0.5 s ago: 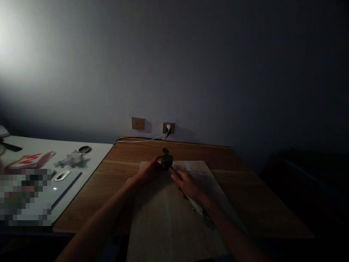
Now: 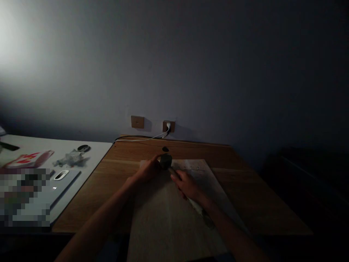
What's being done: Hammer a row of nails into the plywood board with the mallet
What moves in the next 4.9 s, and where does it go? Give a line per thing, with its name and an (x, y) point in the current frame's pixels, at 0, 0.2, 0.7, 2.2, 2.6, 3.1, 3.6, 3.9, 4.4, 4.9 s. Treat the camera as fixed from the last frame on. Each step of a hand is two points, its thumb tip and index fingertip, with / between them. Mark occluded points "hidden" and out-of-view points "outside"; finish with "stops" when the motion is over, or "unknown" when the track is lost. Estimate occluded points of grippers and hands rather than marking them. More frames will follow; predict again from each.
rubber mallet with white handle: (183, 183) (187, 187) (207, 204) (191, 192) (175, 185) (195, 206) (190, 204) (242, 188) stops
plywood board: (178, 206) (178, 206) (178, 206) (178, 206) (178, 206) (178, 206) (178, 206) (178, 206) (186, 203) (230, 190)
small metal nail: (193, 207) (193, 207) (197, 211) (156, 168) (154, 169) (156, 169) (207, 160) stops
left hand: (159, 170)/(163, 157) (159, 170)/(163, 158) (197, 214)/(196, 215) (153, 170)/(157, 163) (153, 170)/(155, 159) (153, 171)/(157, 161) (153, 170)/(157, 163) (151, 172)/(152, 165) (158, 193)/(158, 182) (198, 188)/(199, 178)
right hand: (171, 176)/(173, 181) (176, 178)/(178, 182) (197, 190)/(196, 194) (178, 183)/(181, 189) (163, 176)/(167, 181) (192, 186)/(186, 189) (198, 206)/(194, 196) (200, 220)/(195, 202) (212, 210)/(208, 202) (252, 200)/(247, 195)

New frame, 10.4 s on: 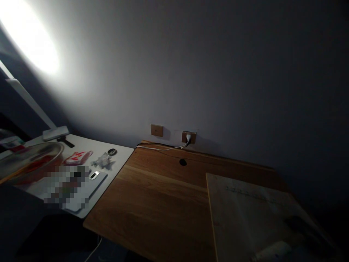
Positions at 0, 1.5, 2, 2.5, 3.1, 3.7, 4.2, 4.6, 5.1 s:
plywood board: (262, 222) (262, 222) (262, 222) (268, 228) (223, 232) (185, 242) stops
small metal nail: hidden (233, 194) (233, 194) (233, 194) (233, 194) (233, 194) (233, 194) (233, 194) (168, 190)
small metal nail: hidden (227, 193) (227, 193) (227, 193) (227, 193) (227, 193) (163, 187) (164, 183) hidden

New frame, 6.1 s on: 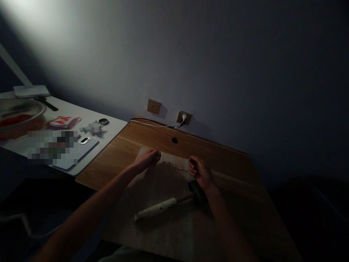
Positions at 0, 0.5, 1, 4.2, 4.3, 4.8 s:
handful of small nails: (157, 157) (161, 161) (165, 157) (169, 177) (168, 177) (168, 174)
left hand: (160, 153)/(160, 157) (161, 164)/(164, 163) (166, 156)/(165, 159) (172, 170)/(173, 177) (171, 172)/(171, 176) (173, 177)/(169, 181)
right hand: (191, 156)/(190, 162) (180, 168)/(182, 169) (194, 153)/(191, 160) (179, 164)/(171, 161) (188, 165)/(179, 163) (203, 190)/(197, 187)

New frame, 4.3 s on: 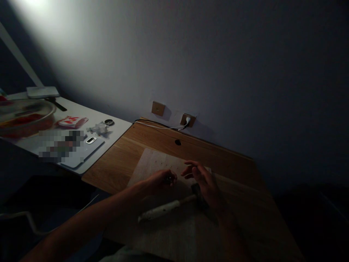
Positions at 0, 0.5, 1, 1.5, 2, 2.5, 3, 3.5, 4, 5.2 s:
plywood board: (172, 202) (172, 202) (172, 202) (172, 202) (172, 202) (172, 202) (172, 202) (172, 202) (171, 202) (154, 180)
handful of small nails: (171, 179) (172, 176) (175, 179) (174, 179) (173, 178) (175, 178) (178, 178) (173, 178) (140, 157) (140, 157)
left hand: (174, 173)/(175, 178) (176, 179)/(172, 183) (178, 181)/(176, 183) (177, 181)/(174, 183) (174, 180)/(172, 181) (179, 182)/(177, 181) (180, 185)/(181, 183) (168, 192)/(176, 185) (136, 188)/(142, 180) (118, 178)/(117, 167)
right hand: (193, 167)/(183, 165) (208, 193)/(201, 190) (218, 204)/(211, 200) (212, 206)/(207, 201) (210, 205)/(204, 200) (211, 205)/(204, 200) (213, 206)/(207, 200) (213, 208)/(207, 202) (220, 214)/(218, 210) (190, 204)/(189, 197)

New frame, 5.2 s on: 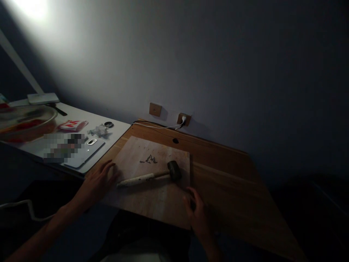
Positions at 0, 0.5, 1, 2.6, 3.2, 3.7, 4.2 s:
rubber mallet with white handle: (153, 175) (153, 175) (153, 175) (180, 204) (205, 199) (195, 189) (192, 196)
plywood board: (151, 175) (138, 166) (144, 167) (169, 192) stops
left hand: (118, 175)/(116, 165) (98, 172)/(101, 166) unknown
right hand: (186, 196)/(186, 189) (168, 189)/(166, 183) (177, 190)/(175, 182) (177, 200)/(174, 201) (201, 200)/(206, 186) (191, 189)/(192, 174) (190, 200)/(190, 184)

